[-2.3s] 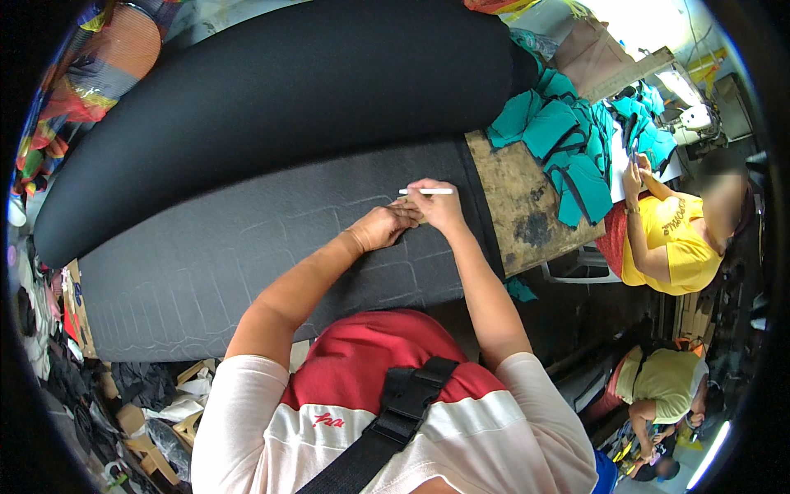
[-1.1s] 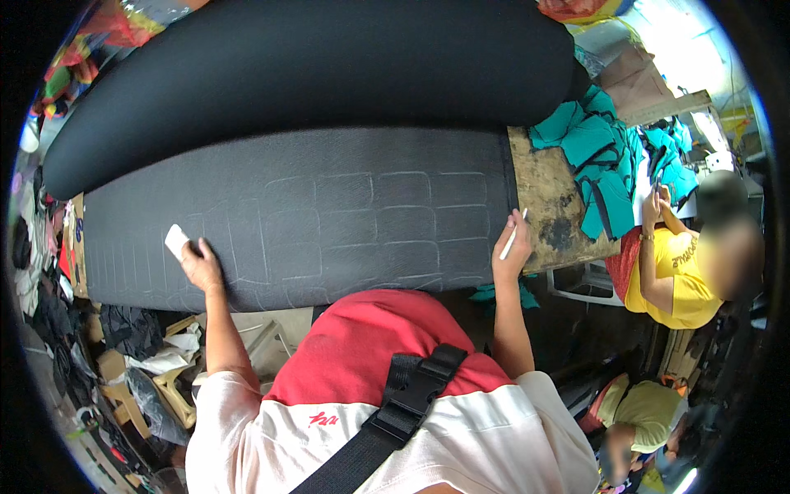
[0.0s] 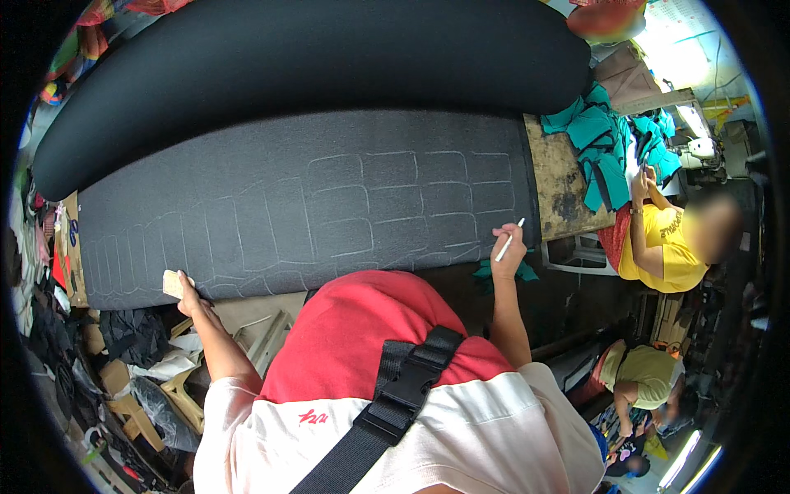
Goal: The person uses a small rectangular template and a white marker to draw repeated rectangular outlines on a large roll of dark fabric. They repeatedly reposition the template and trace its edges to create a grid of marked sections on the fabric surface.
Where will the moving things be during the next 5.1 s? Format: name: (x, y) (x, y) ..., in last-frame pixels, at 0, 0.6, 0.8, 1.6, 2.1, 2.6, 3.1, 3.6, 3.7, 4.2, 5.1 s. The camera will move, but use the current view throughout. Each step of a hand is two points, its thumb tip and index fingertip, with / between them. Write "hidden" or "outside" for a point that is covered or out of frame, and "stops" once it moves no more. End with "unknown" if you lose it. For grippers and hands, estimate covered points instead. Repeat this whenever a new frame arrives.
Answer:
small tan rectangular template: (174, 284) (175, 284) (175, 284) (177, 296) (171, 308) (198, 346) (178, 330) (292, 207) (321, 205) (366, 188) (352, 198)
white marker pen: (509, 241) (506, 182) (480, 177) (505, 202) (522, 221) (537, 262) (489, 154) outside (474, 2) (397, 175) (359, 193)
large partly unrolled roll of dark fabric: (321, 198) (312, 196) (312, 193) (309, 194) (309, 199) (310, 222) (304, 208) (307, 164) (313, 159) (302, 183) (302, 183)
left hand: (182, 269)/(188, 287) (184, 268)/(186, 291) (184, 268)/(185, 296) (181, 277)/(189, 288) (180, 294)/(181, 302) (206, 333)/(206, 340) (183, 319)/(191, 331) (295, 218)/(295, 214) (322, 214)/(324, 211) (395, 250)/(392, 249) (390, 250)/(380, 216)
right hand: (505, 230)/(506, 225) (495, 172)/(495, 169) (472, 171)/(468, 167) (484, 197)/(504, 190) (512, 212)/(526, 211) (525, 248)/(533, 254) (453, 149)/(485, 120) (438, 3)/outside (441, 8)/outside (378, 187)/(374, 172) (342, 205)/(341, 201)

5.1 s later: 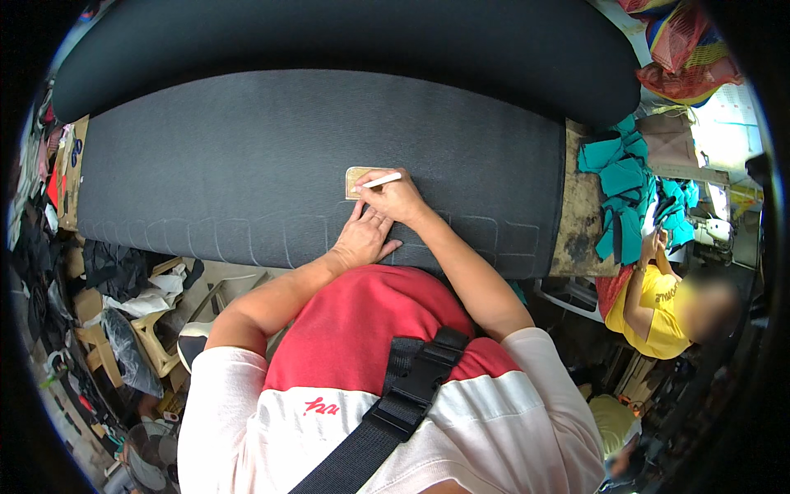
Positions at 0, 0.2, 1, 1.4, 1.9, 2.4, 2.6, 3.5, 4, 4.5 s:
small tan rectangular template: (370, 183) (371, 179) (376, 182) (374, 183) (373, 165) (371, 148) (367, 145) (378, 148) (399, 134) (430, 190)
white marker pen: (380, 180) (362, 187) (416, 210) (464, 189) (464, 191) (399, 155) (377, 151) (420, 135) (448, 179) (463, 186)
left hand: (396, 245)/(394, 208) (397, 246)/(394, 210) (368, 195)/(386, 185) (391, 230)/(396, 195) unknown
right hand: (359, 189)/(360, 184) (347, 192)/(348, 189) (405, 198)/(408, 199) (441, 177)/(440, 177) (445, 176)/(443, 176) (381, 156)/(382, 150) (357, 160)/(359, 154) (402, 135)/(404, 134) (428, 165)/(433, 158) (453, 181)/(455, 168)

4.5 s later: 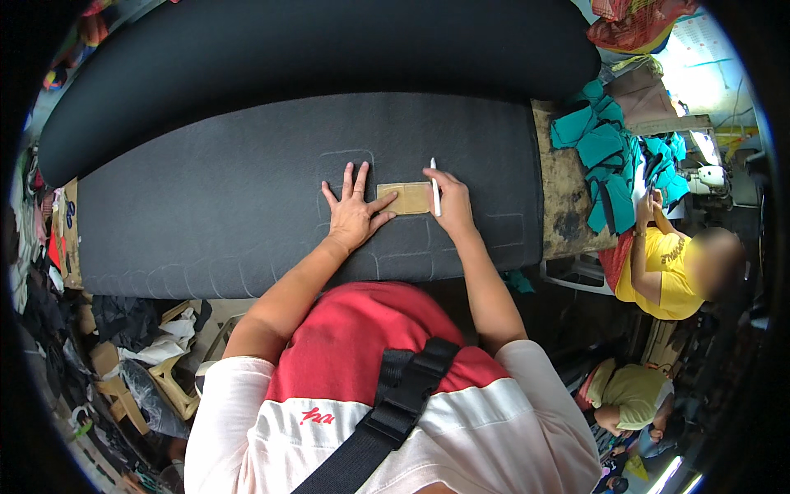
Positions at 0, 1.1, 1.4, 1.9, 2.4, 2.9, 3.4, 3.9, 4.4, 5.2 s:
small tan rectangular template: (405, 198) (402, 167) (402, 166) (401, 165) (455, 202) (436, 192) (453, 188) (435, 162) (456, 163) (492, 196)
white marker pen: (436, 188) (441, 173) (405, 153) (439, 178) (483, 193) (459, 187) (498, 215) (459, 153) (514, 203) (525, 193)
left hand: (392, 216)/(393, 194) (390, 183)/(390, 163) unknown
right hand: (425, 185)/(425, 172) (425, 168)/(424, 169) (395, 149)/(396, 149) (430, 169)/(431, 170) (463, 196)/(465, 187) (447, 184)/(445, 182) (483, 206)/(483, 206) (450, 150)/(449, 149) (499, 186)/(496, 186) (512, 183)/(510, 179)

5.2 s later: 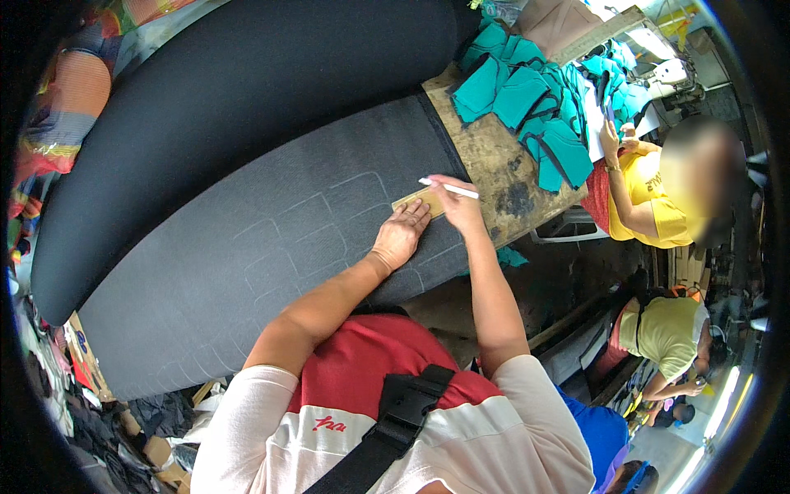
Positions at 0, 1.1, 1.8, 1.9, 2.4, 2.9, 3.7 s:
small tan rectangular template: (418, 203) (408, 173) (411, 174) (414, 173) (406, 171) (250, 215) (248, 210)
white marker pen: (449, 188) (459, 186) (448, 167) (454, 173) (413, 178) (264, 209) (245, 213)
left hand: (417, 230)/(426, 215) (403, 197)/(413, 184) (409, 199)/(420, 186) (414, 196)/(421, 182) (344, 197)/(340, 196) (330, 267)/(323, 259) (301, 231)/(271, 214)
right hand: (430, 184)/(428, 179) (441, 176)/(439, 176) (435, 160)/(440, 162) (435, 176)/(441, 180) (390, 184)/(411, 164) (273, 216)/(250, 200) (240, 224)/(242, 221)

